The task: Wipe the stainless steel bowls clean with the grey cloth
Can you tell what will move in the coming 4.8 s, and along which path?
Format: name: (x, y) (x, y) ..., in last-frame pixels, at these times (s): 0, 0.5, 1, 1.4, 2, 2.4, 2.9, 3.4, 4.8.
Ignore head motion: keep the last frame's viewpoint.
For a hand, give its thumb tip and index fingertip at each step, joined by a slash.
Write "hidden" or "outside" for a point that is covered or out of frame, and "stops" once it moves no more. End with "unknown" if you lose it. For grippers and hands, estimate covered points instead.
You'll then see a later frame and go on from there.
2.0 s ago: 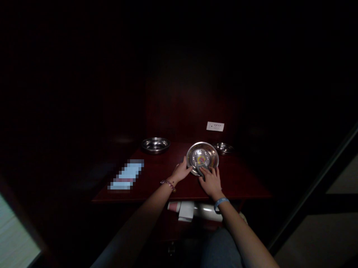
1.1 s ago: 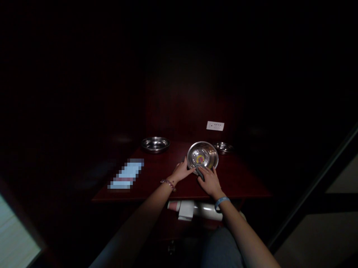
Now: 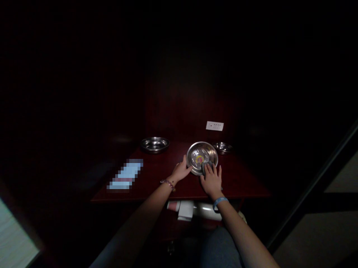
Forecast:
grey cloth: (204, 167) (200, 170) (199, 172) (198, 172) (197, 172) (196, 171) (197, 170) (197, 171) (198, 173)
right hand: (202, 174)/(205, 165) (199, 176)/(200, 168) (198, 178)/(196, 169) (199, 179)/(195, 169) (199, 178)/(194, 168) (198, 177)/(194, 166) (198, 177)/(195, 165) (199, 177)/(195, 168) (199, 178)/(196, 168)

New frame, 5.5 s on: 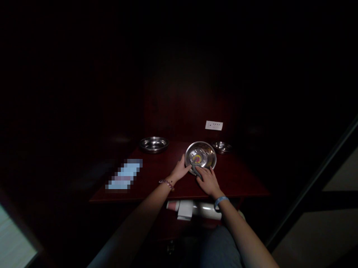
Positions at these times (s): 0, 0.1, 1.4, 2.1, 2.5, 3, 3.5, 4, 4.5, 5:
grey cloth: (197, 172) (197, 171) (198, 171) (198, 172) (198, 171) (198, 171) (198, 172) (198, 172) (198, 172) (201, 166)
right hand: (198, 177)/(195, 168) (198, 177)/(195, 168) (198, 177)/(196, 167) (198, 177)/(196, 167) (198, 177)/(196, 167) (198, 177)/(196, 168) (198, 178)/(196, 168) (200, 177)/(195, 168) (201, 177)/(195, 168) (204, 172)/(200, 163)

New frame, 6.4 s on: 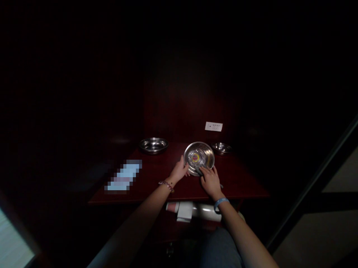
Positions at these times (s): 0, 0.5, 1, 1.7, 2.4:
right hand: (204, 176)/(199, 168) (199, 177)/(195, 169) stops

